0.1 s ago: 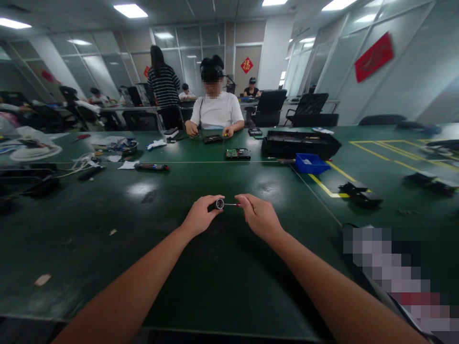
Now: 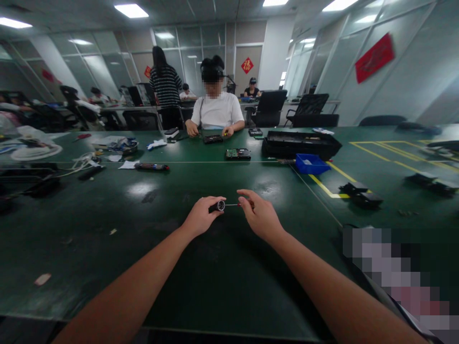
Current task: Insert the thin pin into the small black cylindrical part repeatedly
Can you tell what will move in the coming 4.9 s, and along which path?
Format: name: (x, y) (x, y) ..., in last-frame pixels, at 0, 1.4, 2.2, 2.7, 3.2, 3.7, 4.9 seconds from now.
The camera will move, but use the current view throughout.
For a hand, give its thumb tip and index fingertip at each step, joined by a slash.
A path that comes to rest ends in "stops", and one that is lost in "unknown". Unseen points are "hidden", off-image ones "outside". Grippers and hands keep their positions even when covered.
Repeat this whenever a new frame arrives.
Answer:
right hand: (241, 200)/(236, 192) (250, 189)/(247, 194) (243, 192)/(246, 206) (237, 201)/(238, 202) (241, 197)/(237, 201) (242, 197)/(238, 193) (254, 189)/(248, 195)

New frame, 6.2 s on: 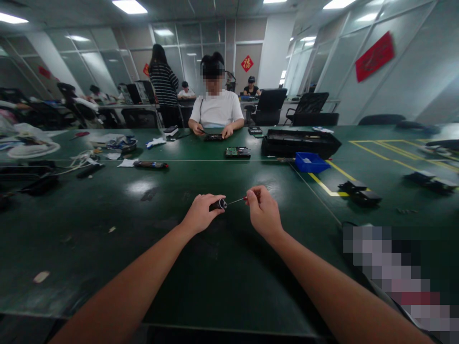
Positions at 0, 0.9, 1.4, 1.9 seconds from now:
black cylindrical part with silver rim: (219, 204) (217, 204) (219, 210) (172, 189)
left hand: (223, 209)/(226, 197) (227, 207)/(226, 203) (226, 214)/(225, 212) (185, 189)/(182, 189)

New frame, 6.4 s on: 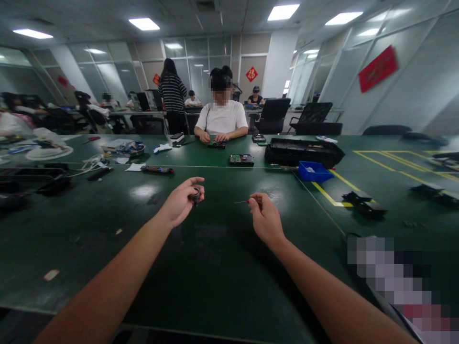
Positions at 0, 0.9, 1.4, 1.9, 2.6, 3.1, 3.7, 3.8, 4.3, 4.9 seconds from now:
black cylindrical part with silver rim: (196, 196) (223, 213) stops
left hand: (198, 193)/(202, 181) (224, 218)/(231, 206) (226, 213)/(229, 201) (227, 213)/(229, 202) (226, 212)/(228, 201) (226, 214)/(229, 203) stops
right hand: (251, 199)/(249, 198) (247, 201)/(244, 200) (252, 198)/(249, 197) (250, 199)/(248, 198) (250, 199)/(247, 199) (245, 199)/(252, 217) (244, 204)/(242, 202) (246, 201)/(241, 203) (250, 199)/(243, 203) (249, 198)/(247, 200)

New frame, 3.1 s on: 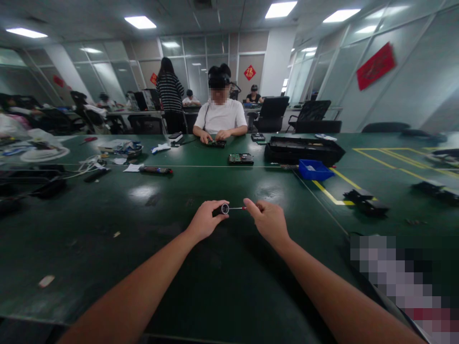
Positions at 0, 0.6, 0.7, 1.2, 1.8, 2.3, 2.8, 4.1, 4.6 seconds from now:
right hand: (246, 199)/(253, 217) (245, 204)/(242, 202) (247, 201)/(242, 203) (251, 199)/(244, 203) (249, 198)/(248, 200) (259, 193)/(253, 200) (256, 195)/(251, 198) (250, 202)/(245, 199) (258, 194)/(252, 200)

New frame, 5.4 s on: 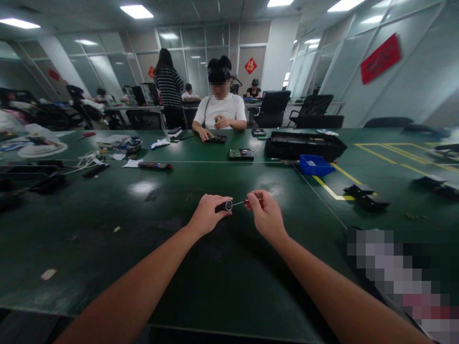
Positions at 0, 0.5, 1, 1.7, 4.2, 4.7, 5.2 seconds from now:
black cylindrical part with silver rim: (225, 205) (225, 207) (223, 203) (253, 216) hidden hidden (51, 212)
thin metal pin tool with red handle: (245, 202) (248, 201) (251, 196) (257, 191) (250, 195) stops
left hand: (231, 212)/(233, 200) (232, 213)/(233, 201) (229, 208)/(229, 196) (258, 218)/(258, 215) unknown
right hand: (250, 194)/(248, 197) (254, 193)/(251, 197) (261, 191)/(257, 192) (271, 190)/(266, 188) (259, 192)/(255, 191) stops

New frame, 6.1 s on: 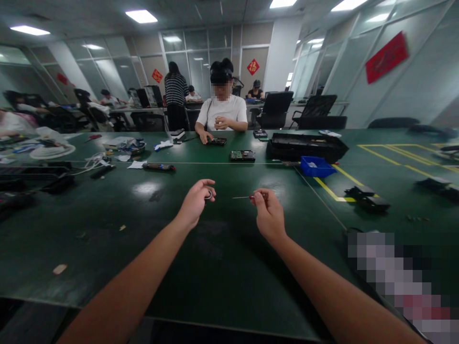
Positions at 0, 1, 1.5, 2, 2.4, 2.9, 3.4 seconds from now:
black cylindrical part with silver rim: (208, 195) (218, 203) (222, 205) stops
thin metal pin tool with red handle: (248, 198) (243, 202) stops
left hand: (209, 193)/(214, 183) (224, 209)/(226, 200) (227, 211)/(228, 199) stops
right hand: (257, 194)/(253, 194) (248, 196)/(245, 199) (249, 196)/(247, 195) (245, 197)/(248, 206) (240, 200)/(247, 209) (246, 198)/(238, 202) (248, 196)/(246, 193)

